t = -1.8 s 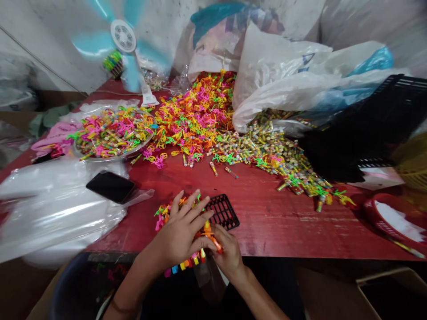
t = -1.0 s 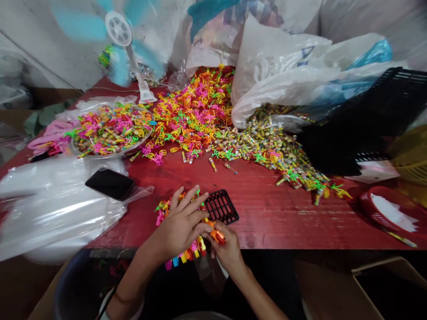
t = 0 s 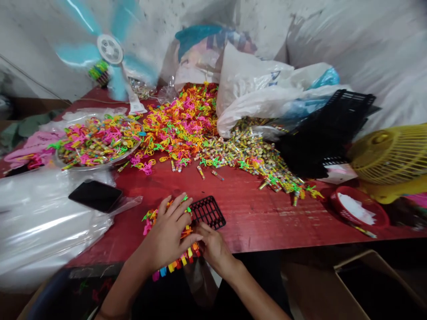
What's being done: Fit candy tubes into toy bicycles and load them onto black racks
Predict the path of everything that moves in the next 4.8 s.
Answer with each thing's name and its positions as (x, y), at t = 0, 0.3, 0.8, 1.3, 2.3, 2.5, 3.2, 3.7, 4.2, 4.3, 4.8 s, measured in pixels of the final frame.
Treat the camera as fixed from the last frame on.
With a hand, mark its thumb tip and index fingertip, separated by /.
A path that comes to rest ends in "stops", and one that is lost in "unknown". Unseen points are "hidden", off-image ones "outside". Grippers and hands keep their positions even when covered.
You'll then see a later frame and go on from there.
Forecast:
green toy bicycle with red wheels: (272, 180) (271, 180) (243, 185) (203, 197) (197, 195) (197, 200) (189, 204) stops
green toy bicycle with yellow wheels: (297, 190) (297, 190) (297, 190) (297, 190) (297, 190) (297, 190) (297, 190) (267, 186) (232, 192) (222, 196) (206, 202)
left hand: (198, 233)/(191, 227) (197, 232)/(189, 226) (198, 214)/(195, 194) (196, 202)/(202, 191) (189, 200)/(192, 193) (189, 200)/(192, 193) (197, 203)/(196, 193) (197, 204)/(195, 192) (196, 205)/(195, 189) (195, 204)/(196, 188) (194, 201)/(198, 193)
right hand: (197, 234)/(189, 235) (265, 185)/(267, 179) (245, 191)/(247, 192) (210, 207)/(215, 204) (191, 201)/(192, 199) (193, 205)/(192, 204) (258, 186)/(259, 183) (267, 194)/(268, 192) (231, 199)/(232, 200) (217, 203)/(218, 203) (198, 207)/(201, 207)

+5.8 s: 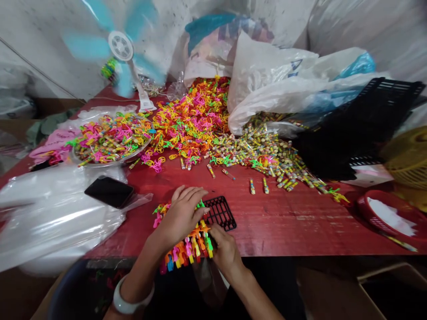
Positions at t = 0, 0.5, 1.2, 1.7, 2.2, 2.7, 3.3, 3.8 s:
pink toy bicycle with yellow wheels: (265, 162) (265, 162) (275, 162) (222, 206) (217, 196) (211, 201) (208, 204) (208, 204)
green and orange toy bicycle: (256, 164) (256, 164) (256, 164) (256, 164) (256, 164) (256, 164) (247, 168) (226, 187)
left hand: (206, 208)/(208, 193) (211, 219)/(215, 208) (213, 219)/(216, 208) (210, 203)/(213, 197) (203, 201)/(206, 192) (204, 201)/(208, 192) (208, 205)/(211, 192) (211, 206)/(211, 190)
right hand: (210, 240)/(200, 238) (204, 239)/(194, 225) (272, 172)/(274, 172) (210, 216)/(215, 209) (207, 203)/(210, 202) (208, 207)/(204, 206) (250, 161)/(244, 163) (226, 195)/(229, 191)

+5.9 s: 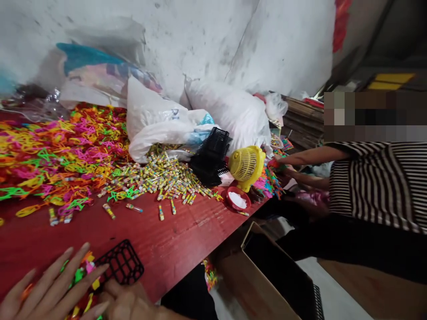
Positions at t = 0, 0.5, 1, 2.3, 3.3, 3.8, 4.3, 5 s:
black plastic rack: hidden hidden (93, 293) (79, 302) outside stops
yellow toy bicycle with green handlebars: (218, 196) (218, 196) (218, 196) (200, 208) (120, 264) (137, 275) (140, 274) (132, 281)
candy tube with printed wrapper: (173, 206) (173, 206) (173, 206) (173, 206) (173, 206) (163, 239) (147, 270) (131, 291)

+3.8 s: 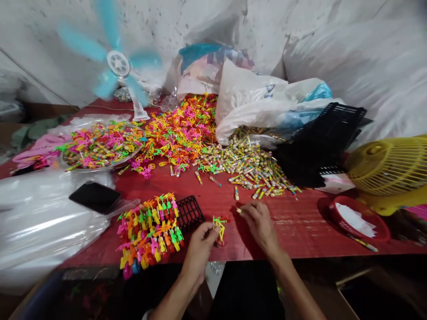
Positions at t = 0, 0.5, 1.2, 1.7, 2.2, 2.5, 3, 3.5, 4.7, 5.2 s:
black plastic rack: (168, 222) (168, 222) (168, 222) (170, 221) (170, 220) (170, 220) (171, 221) (168, 220) (150, 221) (144, 219)
yellow toy bicycle with green handlebars: (220, 228) (220, 228) (214, 229) (211, 214) (193, 219) (190, 223) (183, 230) (181, 231) hidden hidden
candy tube with printed wrapper: (240, 212) (227, 228) (217, 235) (207, 212) (190, 217) (187, 219) hidden hidden hidden hidden
green toy bicycle with yellow wheels: hidden hidden hidden hidden hidden hidden (206, 168) (206, 168) (196, 198) (194, 187)
candy tube with printed wrapper: (216, 181) (216, 181) (216, 181) (216, 181) (216, 181) (216, 181) (216, 181) (216, 181) (190, 207) (196, 199)
left hand: (222, 226)/(222, 232) (220, 227)/(219, 233) (212, 227)/(211, 235) (189, 207)/(196, 205) (183, 211)/(191, 213) (175, 214)/(184, 218) (170, 214)/(182, 215) (167, 216)/(182, 216) (176, 205)/(182, 194) (188, 206)/(195, 204)
right hand: (242, 211)/(239, 211) (229, 231)/(225, 230) (220, 241)/(211, 233) (204, 218)/(196, 215) (184, 224)/(185, 226) (181, 226)/(180, 230) (189, 234)/(176, 227) (193, 223)/(184, 221) (201, 203)/(202, 204) (191, 208)/(188, 203)

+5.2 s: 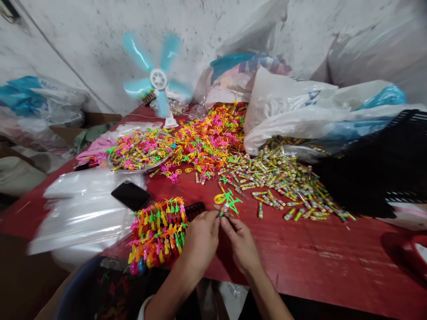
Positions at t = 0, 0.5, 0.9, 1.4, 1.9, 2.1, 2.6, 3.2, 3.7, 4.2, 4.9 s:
black plastic rack: (173, 224) (175, 225) (173, 220) (173, 228) (170, 224) (169, 223) (164, 226) (164, 226) (168, 227) (165, 225) (164, 224)
green toy bicycle with yellow wheels: (228, 201) (204, 205) (186, 202) hidden hidden hidden hidden hidden hidden hidden hidden
candy tube with printed wrapper: (222, 211) (204, 210) hidden hidden hidden hidden hidden hidden hidden hidden hidden
green toy bicycle with red wheels: hidden hidden hidden hidden hidden (213, 190) (234, 209) (240, 204) (200, 210) (194, 205) (182, 208)
left hand: (216, 217)/(222, 216) (184, 200)/(185, 199) (187, 200)/(184, 199) (184, 206)/(186, 205) (182, 205)/(185, 202) (179, 204)/(182, 200) (202, 217)/(206, 207) (213, 231)/(218, 221) (173, 204)/(174, 196) (183, 202)/(188, 199) (175, 199)/(180, 191)
right hand: (220, 221)/(215, 214) (195, 212)/(196, 210) (194, 214)/(182, 209) (199, 175)/(196, 170) (203, 181)/(204, 172) (208, 187)/(207, 185) (246, 199)/(242, 194) (250, 202)/(250, 202) (198, 215)/(197, 216) (188, 214)/(185, 212) (188, 212)/(179, 208)

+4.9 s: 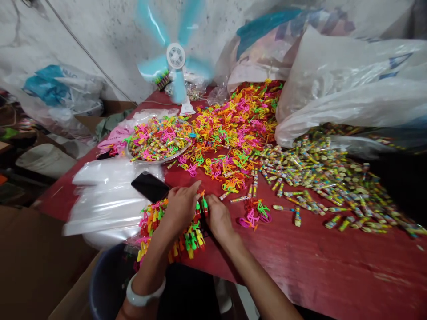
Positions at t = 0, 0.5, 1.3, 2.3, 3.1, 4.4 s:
green toy bicycle with pink wheels: (263, 211) (263, 211) (276, 227) (274, 217) (275, 252) (261, 247)
candy tube with printed wrapper: (297, 217) (297, 217) (303, 222) (303, 224) (288, 257) (264, 259)
left hand: (196, 195)/(201, 185) (200, 194)/(203, 195) (272, 224)/(273, 216) (267, 216)/(271, 212) (280, 234)/(274, 242) (258, 241)/(256, 249)
right hand: (209, 208)/(199, 203) (228, 205)/(221, 200) (303, 222)/(288, 214) (300, 227)/(296, 221) (285, 252)/(273, 243) (265, 263)/(253, 261)

